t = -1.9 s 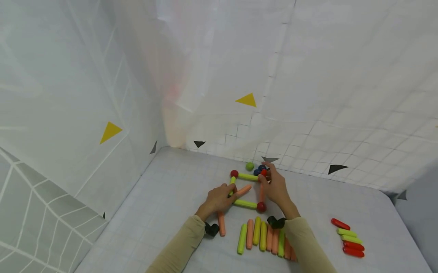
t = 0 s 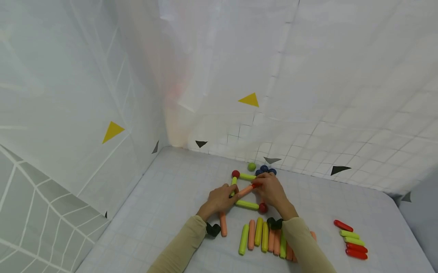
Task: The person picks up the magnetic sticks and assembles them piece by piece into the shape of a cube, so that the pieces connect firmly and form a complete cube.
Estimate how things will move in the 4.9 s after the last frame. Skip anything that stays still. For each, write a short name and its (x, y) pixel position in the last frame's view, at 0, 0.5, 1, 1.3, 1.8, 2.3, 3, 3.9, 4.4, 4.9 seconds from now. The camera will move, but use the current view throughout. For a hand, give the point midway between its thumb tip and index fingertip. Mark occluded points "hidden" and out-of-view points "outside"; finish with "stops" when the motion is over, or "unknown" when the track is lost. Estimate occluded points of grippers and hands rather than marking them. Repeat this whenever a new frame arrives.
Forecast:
magnetic stick and ball frame: (249, 191) (249, 191) (249, 191) (249, 191) (250, 191) (251, 192) (258, 193) (268, 193) stops
long peach magnetic stick: (244, 192) (243, 192) (243, 193) (243, 193) (244, 193) (245, 193) (254, 196) (262, 197) stops
short red magnetic stick: (256, 185) (256, 186) (255, 186) (256, 185) (257, 185) (258, 186) (267, 187) (278, 187) (276, 187) hidden
long peach magnetic stick: (224, 224) (224, 224) (224, 224) (224, 224) (223, 219) (236, 220) (277, 194) (269, 189) (253, 190) (253, 191)
left hand: (244, 196) (244, 197) (244, 196) (243, 195) (235, 199) (237, 200) (247, 203) (256, 203) (255, 202) (256, 198)
right hand: (257, 186) (258, 187) (256, 189) (257, 188) (230, 229) (244, 228) (281, 200) (273, 190) (258, 196) (276, 185)

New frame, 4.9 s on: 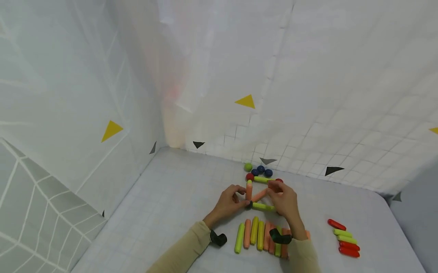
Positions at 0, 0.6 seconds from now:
right hand: (271, 185) (260, 171)

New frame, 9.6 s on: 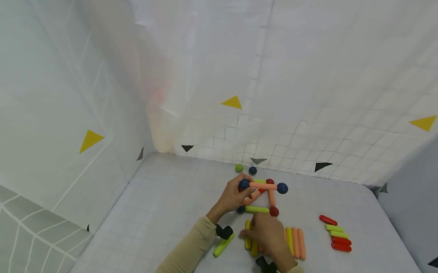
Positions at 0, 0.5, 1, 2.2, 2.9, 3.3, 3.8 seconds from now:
long yellow magnetic stick: (248, 234) (247, 222) (276, 200) stops
short red magnetic stick: (328, 220) (328, 220) (328, 220) (328, 220) (322, 210) (286, 218) (253, 196)
left hand: (260, 186) (259, 186) (259, 186) (253, 180) stops
right hand: (252, 233) (252, 224) (281, 202) (334, 221) (328, 210) (290, 214) (259, 195)

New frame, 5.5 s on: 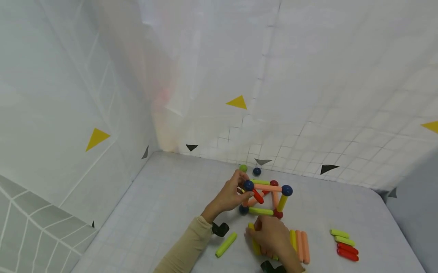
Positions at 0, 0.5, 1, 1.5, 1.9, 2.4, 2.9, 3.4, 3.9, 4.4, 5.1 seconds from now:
long peach magnetic stick: (268, 188) (268, 187) (268, 188) (268, 188) (268, 187) (268, 188) (268, 188) (265, 184) (262, 183) (260, 182) (268, 186)
blue magnetic ball: (287, 190) (287, 190) (287, 190) (287, 190) (287, 190) (286, 190) (286, 190) (281, 184) (274, 180) (269, 180) (285, 186)
long yellow magnetic stick: (282, 203) (283, 200) (283, 200) (284, 200) (283, 199) (282, 201) (282, 201) (280, 196) (276, 193) (274, 196) (283, 200)
long yellow magnetic stick: (253, 235) (269, 212) (269, 211) (269, 211) (272, 214) (279, 209) (273, 210) (269, 206) (267, 206) (268, 206) (270, 208)
right hand: (257, 232) (269, 208) (268, 206) (267, 206) (276, 213) (285, 212) (281, 213) (275, 208) (272, 206) (283, 194) (282, 203)

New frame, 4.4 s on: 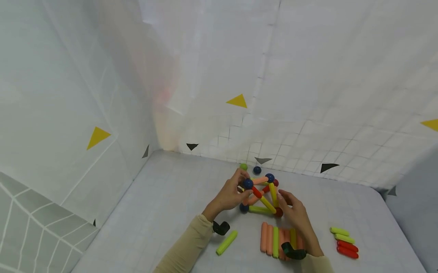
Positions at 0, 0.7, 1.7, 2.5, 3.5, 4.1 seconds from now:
magnetic stick and ball frame: (261, 196) (265, 198) (268, 200) (269, 200) (262, 195) (252, 190)
long peach magnetic stick: (246, 199) (247, 201) (248, 203) hidden (242, 191) (234, 177)
blue magnetic ball: (248, 184) (250, 185) (252, 187) (251, 186) (245, 179) (237, 165)
long peach magnetic stick: (260, 180) (268, 184) (271, 191) (271, 190) (264, 187) (244, 180)
blue magnetic ball: (270, 178) (285, 185) (291, 194) (291, 195) (282, 195) (252, 195)
long yellow magnetic stick: (274, 194) (283, 199) (285, 206) (286, 206) (278, 206) (249, 205)
short red magnetic stick: (257, 193) (259, 195) (261, 196) (260, 195) (253, 189) (239, 179)
long yellow magnetic stick: (268, 205) (271, 207) (272, 207) (272, 207) (265, 203) (244, 196)
left hand: (256, 185) (258, 187) (260, 189) (260, 188) (247, 202) (234, 184)
right hand: (283, 192) (282, 202) (282, 210) (282, 212) (275, 211) (252, 210)

